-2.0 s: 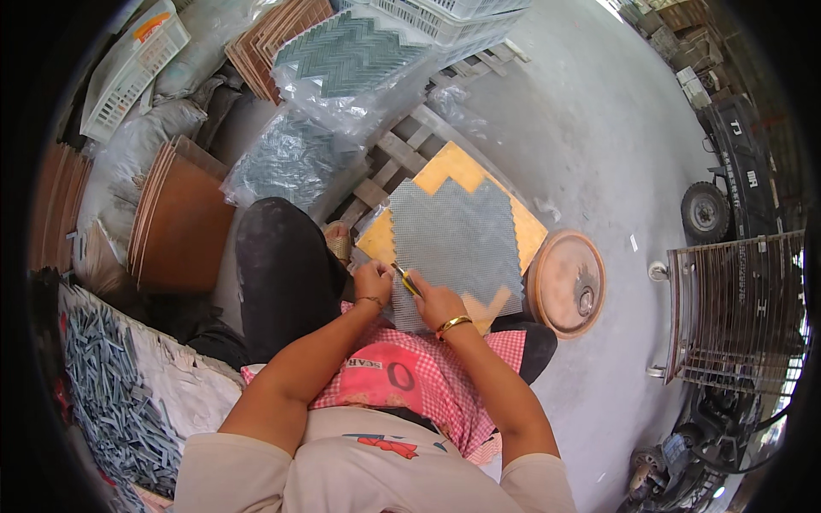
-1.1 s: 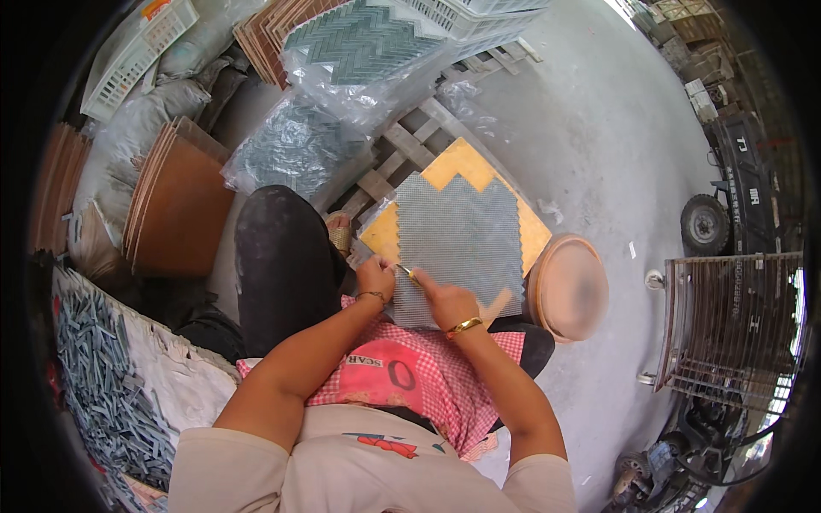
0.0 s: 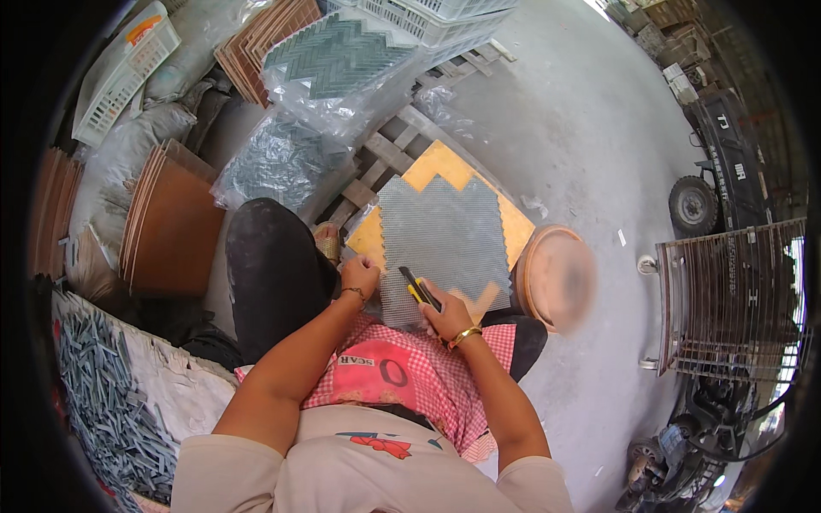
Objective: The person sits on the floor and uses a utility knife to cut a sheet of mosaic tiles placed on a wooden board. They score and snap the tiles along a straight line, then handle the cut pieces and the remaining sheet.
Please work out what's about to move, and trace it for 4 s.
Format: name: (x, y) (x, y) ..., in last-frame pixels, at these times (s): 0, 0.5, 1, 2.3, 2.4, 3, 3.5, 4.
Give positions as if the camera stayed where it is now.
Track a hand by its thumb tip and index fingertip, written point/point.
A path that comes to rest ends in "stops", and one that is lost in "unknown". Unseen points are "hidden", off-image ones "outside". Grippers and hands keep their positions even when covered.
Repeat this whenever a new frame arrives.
yellow and black utility knife: (419, 290) (436, 288) (444, 278) (418, 244) (418, 245) (411, 249) (408, 244) (414, 254)
grey mesh-backed mosaic tile sheet: (444, 244) (440, 245) (451, 236) (465, 224) stops
left hand: (377, 267)/(373, 268) (377, 282)/(376, 281) (386, 247)/(379, 245) (395, 224)/(393, 222) (395, 224)/(394, 222) (393, 225)/(392, 221) (387, 229)/(388, 228) (384, 227)/(385, 226)
right hand: (423, 308)/(425, 282) (436, 305)/(443, 278) (443, 296)/(454, 269) (425, 260)/(424, 232) (422, 260)/(423, 235) (418, 264)/(420, 236) (423, 259)/(414, 233) (419, 266)/(419, 240)

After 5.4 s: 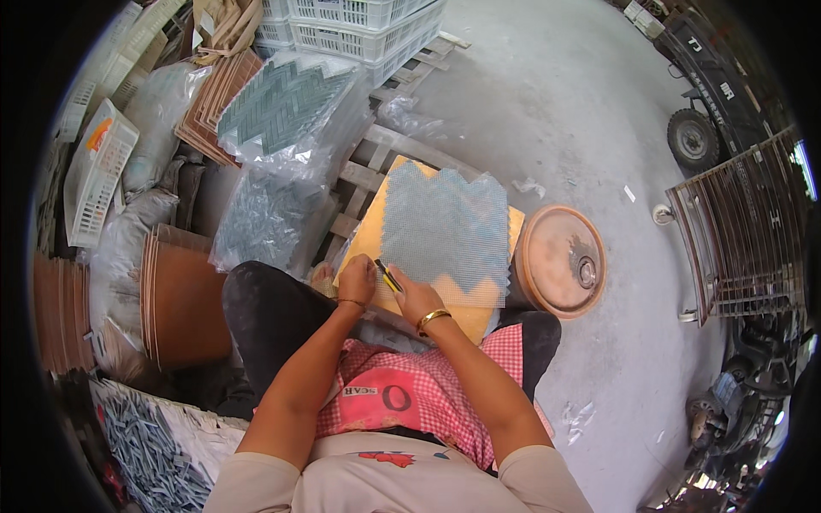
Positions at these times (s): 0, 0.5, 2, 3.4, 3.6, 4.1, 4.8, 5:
yellow and black utility knife: (389, 277) (393, 283) (405, 281) (388, 293) (404, 291) (504, 239) (468, 196) (488, 218)
grey mesh-backed mosaic tile sheet: (444, 235) (444, 236) (442, 234) (441, 236) (442, 233) (440, 232) (427, 240) (431, 251)
left hand: (372, 267)/(369, 266) (373, 267)/(370, 266) (373, 272)/(370, 271) (370, 272)/(369, 271) (370, 273)/(368, 272) (366, 278)/(364, 276) (353, 259)/(353, 255) (355, 242)/(355, 240)
right hand: (398, 295)/(393, 264) (404, 298)/(395, 270) (412, 299)/(409, 268) (398, 307)/(394, 278) (412, 306)/(410, 278) (498, 252)/(514, 229) (480, 211)/(485, 198) (495, 234)/(502, 222)

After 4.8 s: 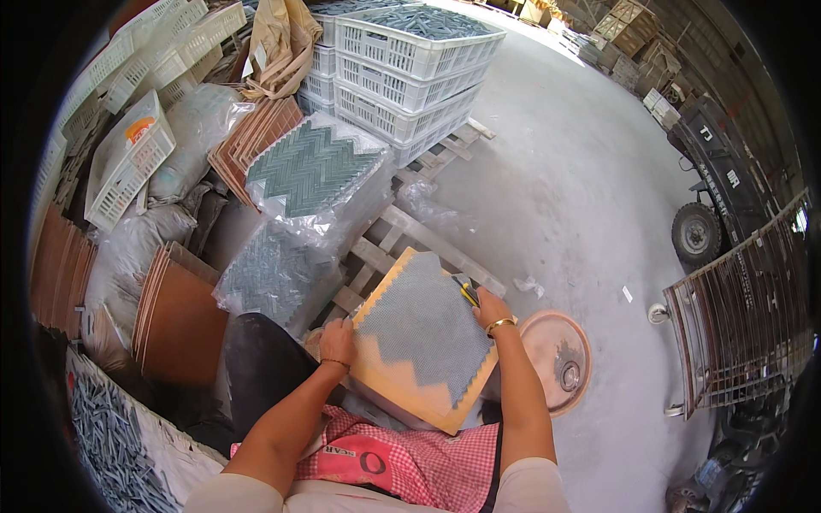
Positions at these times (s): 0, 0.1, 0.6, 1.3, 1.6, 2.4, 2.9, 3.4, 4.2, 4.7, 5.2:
yellow and black utility knife: (468, 294) (484, 317) (392, 326) (388, 326) (389, 327) (399, 325) (416, 332) (409, 341) (400, 349) (390, 353) (389, 377)
grey mesh-backed mosaic tile sheet: (423, 330) (425, 340) (440, 343) (431, 346) (432, 346) (432, 348) (426, 348) (435, 345) stops
left hand: (351, 333)/(351, 330) (355, 318)/(356, 316) (368, 318)/(365, 313) (368, 317)/(363, 316) (368, 316)/(365, 315) (369, 318)/(363, 316) (367, 318)/(366, 313) (383, 328)/(383, 326) stops
right hand: (477, 309)/(484, 297) (488, 333)/(497, 322) (401, 343)/(401, 314) (395, 339)/(390, 313) (401, 338)/(388, 315) (423, 335)/(401, 319) (434, 342)/(416, 321) (415, 358)/(413, 329) (401, 366)/(409, 337) (391, 371)/(403, 345) (389, 395)/(400, 368)

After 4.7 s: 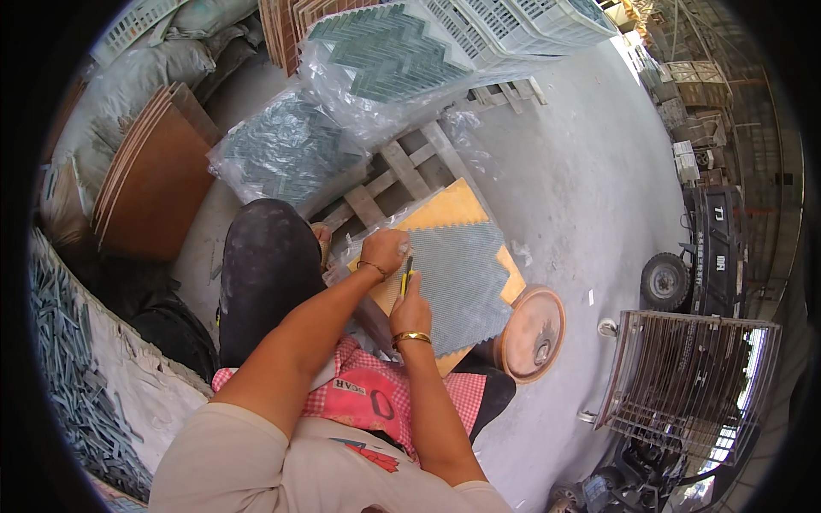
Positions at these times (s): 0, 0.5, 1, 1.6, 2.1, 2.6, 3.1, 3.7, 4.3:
yellow and black utility knife: (405, 278) (396, 303) (436, 304) (405, 285) (404, 255) (418, 272) (426, 279) (428, 281) (428, 296)
left hand: (402, 248)/(404, 247) (404, 246)/(407, 242) (382, 267)/(387, 263) (386, 282)/(386, 280) (381, 253)/(385, 250) (384, 252)/(388, 247) (384, 252)/(387, 248) (386, 252)/(391, 249) (403, 268)/(404, 265)
right hand: (401, 297)/(421, 273) (391, 321)/(410, 296) (432, 322)/(450, 295) (421, 309)/(412, 283) (424, 280)/(414, 256) (438, 296)/(427, 269) (445, 302)/(433, 276) (444, 300)/(436, 276) (427, 315)/(438, 285)

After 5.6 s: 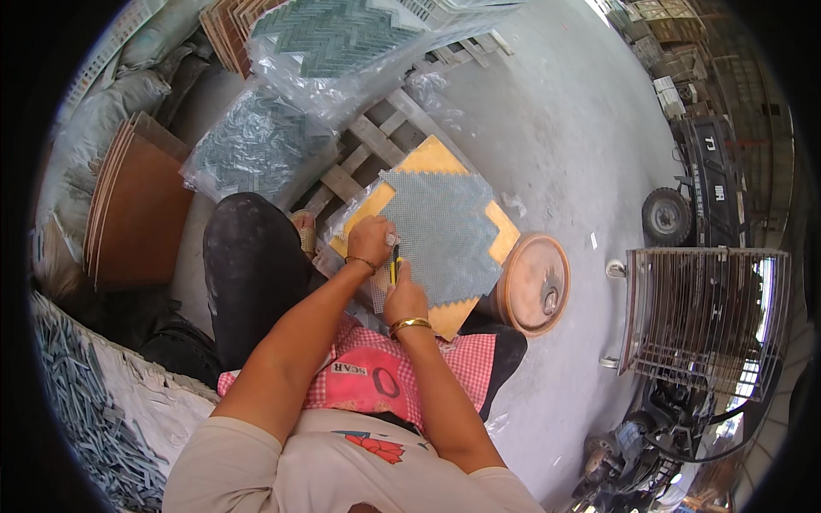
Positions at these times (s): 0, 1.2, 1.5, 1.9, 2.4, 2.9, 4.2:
yellow and black utility knife: (395, 265) (389, 272) (382, 281) (384, 290) (451, 234) (487, 235) (402, 229)
wad of white mesh scraps: (390, 239) (377, 251) (377, 248) (378, 247) hidden hidden hidden
left hand: (388, 237)/(391, 237) (378, 252)/(381, 243) (377, 255)/(379, 245) (377, 253)/(378, 242) (380, 272)/(368, 260) (369, 233)/(366, 226) (381, 208)/(381, 208)
right hand: (392, 286)/(409, 261) (386, 292)/(403, 266) (381, 300)/(398, 275) (386, 311)/(402, 283) (450, 253)/(465, 227) (483, 251)/(495, 239) (411, 249)/(410, 222)

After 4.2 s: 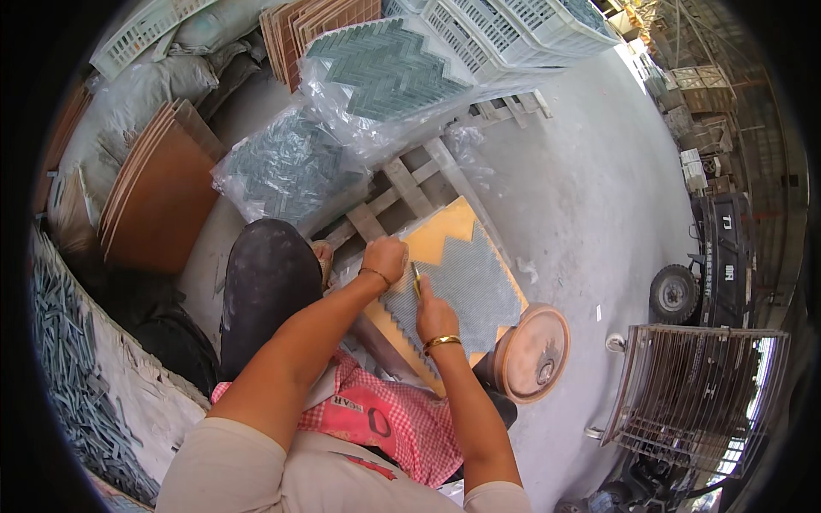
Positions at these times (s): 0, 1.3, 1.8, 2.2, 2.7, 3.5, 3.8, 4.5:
yellow and black utility knife: (417, 282) (412, 300) (416, 319) (420, 334) (403, 318) (402, 327) (403, 322) (400, 313)
left hand: (401, 257)/(401, 257) (404, 255)/(404, 255) (406, 256)/(404, 254) (402, 282)/(403, 271) (394, 275)/(395, 275) stops
right hand: (422, 303)/(426, 277) (418, 322)/(426, 292) (416, 339)/(431, 311) (413, 350)/(434, 324) (397, 328)/(414, 308) (401, 325)/(414, 307) (399, 329)/(415, 309) (396, 323)/(414, 303)

